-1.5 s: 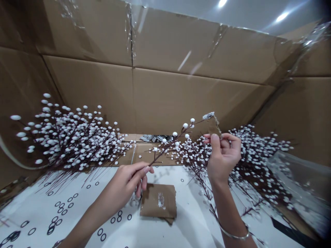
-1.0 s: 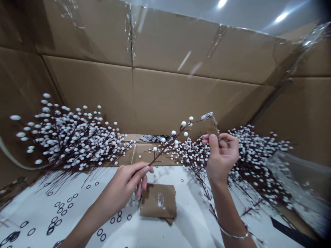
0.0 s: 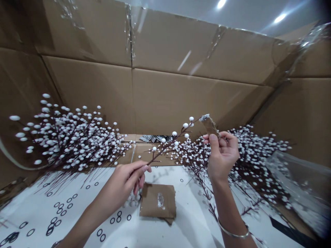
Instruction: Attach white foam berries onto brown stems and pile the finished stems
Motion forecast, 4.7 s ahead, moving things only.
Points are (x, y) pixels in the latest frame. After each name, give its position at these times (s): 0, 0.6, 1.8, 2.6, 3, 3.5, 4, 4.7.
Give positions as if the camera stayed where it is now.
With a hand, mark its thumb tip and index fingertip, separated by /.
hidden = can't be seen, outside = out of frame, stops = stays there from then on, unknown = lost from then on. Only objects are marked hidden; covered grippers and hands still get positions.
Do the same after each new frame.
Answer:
brown stem with white berries: (171, 142) (157, 134) (161, 165) (161, 167) stops
small cardboard glue applicator strip: (209, 126) (192, 145) (161, 192) (160, 194) (162, 192) (161, 192) (160, 195) (171, 178)
glue-smeared cardboard pad: (158, 201) (158, 201) (158, 207) (158, 207) (159, 207) (159, 206) (158, 208) (159, 205)
left hand: (146, 167)/(149, 175) (139, 161)/(139, 168) (156, 179)/(156, 186) stops
right hand: (212, 135)/(218, 136) (190, 147)/(190, 145) (165, 188)/(159, 192) (163, 194)/(161, 196) (160, 198)/(163, 196) (158, 200)/(165, 197) (157, 204)/(159, 203) (166, 180)/(169, 184)

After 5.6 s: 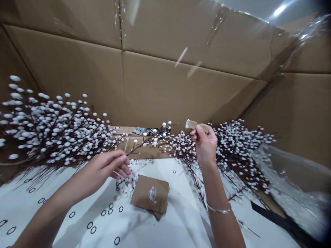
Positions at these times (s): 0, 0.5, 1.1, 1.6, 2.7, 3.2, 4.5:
brown stem with white berries: (151, 138) (152, 140) (152, 140) (151, 140) (147, 135) (146, 135) (165, 123)
small cardboard glue applicator strip: (195, 126) (190, 127) (190, 127) (189, 128) (180, 137) (150, 171) (149, 177)
left hand: (128, 158)/(128, 168) (129, 158)/(130, 169) (129, 158)/(129, 169) (129, 158)/(129, 169) (126, 154)/(125, 165) (127, 153)/(126, 164) (130, 166)/(134, 167)
right hand: (197, 126)/(199, 126) (193, 127)/(194, 127) (192, 127)/(193, 127) (191, 128)/(192, 128) (176, 137)/(176, 137) (146, 176)/(144, 172) (164, 141)/(165, 145)

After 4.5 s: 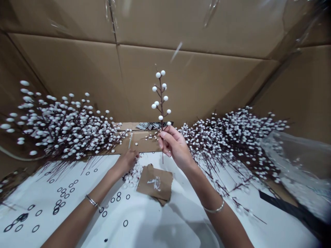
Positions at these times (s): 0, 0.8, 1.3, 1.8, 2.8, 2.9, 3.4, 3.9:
brown stem with white berries: (162, 114) (147, 124) (146, 124) (146, 124) (143, 123) (143, 123) (142, 123) (151, 120)
left hand: (134, 159)/(138, 159) (136, 140)/(136, 133) (139, 142)/(138, 136) (139, 143)/(139, 137) (140, 145)/(138, 138) (140, 145)/(138, 138) (140, 145)/(139, 139) (152, 152)/(155, 153)
right hand: (161, 132)/(163, 136) (148, 143)/(148, 147) (146, 148)/(148, 151) (147, 147)/(149, 151) (147, 148)/(150, 151) (147, 148)/(150, 151) (146, 147)/(148, 150) (148, 142)/(147, 144)

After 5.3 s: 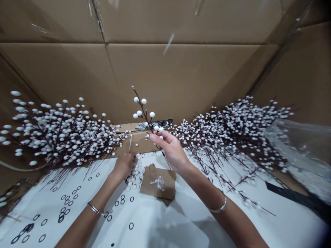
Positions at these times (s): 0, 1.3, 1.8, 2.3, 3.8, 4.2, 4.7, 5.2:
brown stem with white berries: (150, 125) (144, 137) (142, 140) (142, 138) (143, 138) (143, 137) (151, 135) (158, 135)
white foam berry: hidden (133, 141) (136, 142) (137, 142) (138, 143) (138, 142) (145, 132) hidden
left hand: (133, 159)/(135, 159) (132, 141)/(134, 137) (134, 142)/(132, 139) (136, 143)/(134, 140) (137, 146)/(135, 143) (138, 145)/(135, 142) (158, 164)/(159, 167) (156, 162)/(155, 165)
right hand: (151, 136)/(151, 135) (144, 146)/(145, 148) (142, 148)/(145, 151) (143, 147)/(146, 149) (144, 146)/(147, 149) (143, 146)/(146, 148) (148, 138)/(146, 138) (159, 132)/(159, 124)

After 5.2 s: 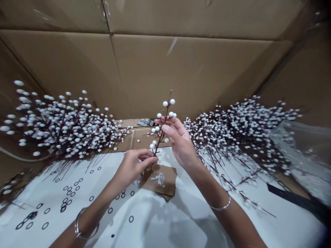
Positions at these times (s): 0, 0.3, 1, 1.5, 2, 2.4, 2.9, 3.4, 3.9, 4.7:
brown stem with white berries: (162, 132) (164, 131) (164, 139) (160, 143) (156, 145) (156, 145) (156, 145) (155, 145) (153, 146) (152, 151)
left hand: (158, 158)/(157, 161) (150, 152)/(148, 156) (134, 153)/(134, 153) (142, 141)/(139, 139) (147, 145)/(145, 137) (146, 145)/(143, 136) (145, 143)/(142, 135) (142, 141)/(138, 132) (138, 138)/(135, 133) (137, 138)/(135, 134)
right hand: (163, 128)/(164, 120) (167, 123)/(166, 124) (164, 126)/(163, 126) (158, 130)/(158, 132) (153, 136)/(153, 138) (153, 135)/(153, 137) (153, 136)/(153, 136) (152, 137)/(152, 137) (149, 139)/(149, 140) (145, 145)/(150, 149)

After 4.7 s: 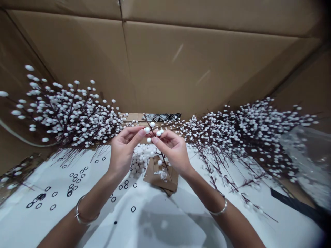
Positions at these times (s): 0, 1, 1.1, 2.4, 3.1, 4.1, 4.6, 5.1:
brown stem with white berries: (160, 146) (159, 147) (159, 147) (160, 145) (161, 151) (170, 158) (157, 165) (160, 167)
white foam berry: (147, 130) (148, 132) (148, 132) (148, 128) (161, 133) (168, 136) (152, 156) (153, 158)
left hand: (145, 131)/(143, 128) (147, 134)/(145, 131) (146, 134)/(144, 131) (150, 135)/(146, 127) (166, 153)/(163, 155) (149, 140)/(150, 134) (147, 134)/(146, 126) (149, 136)/(147, 129)
right hand: (153, 139)/(158, 144) (154, 141)/(159, 146) (154, 141)/(158, 146) (154, 138)/(157, 142) (168, 129)/(165, 130) (176, 123)/(174, 127) (155, 140)/(154, 148) (155, 142)/(156, 151)

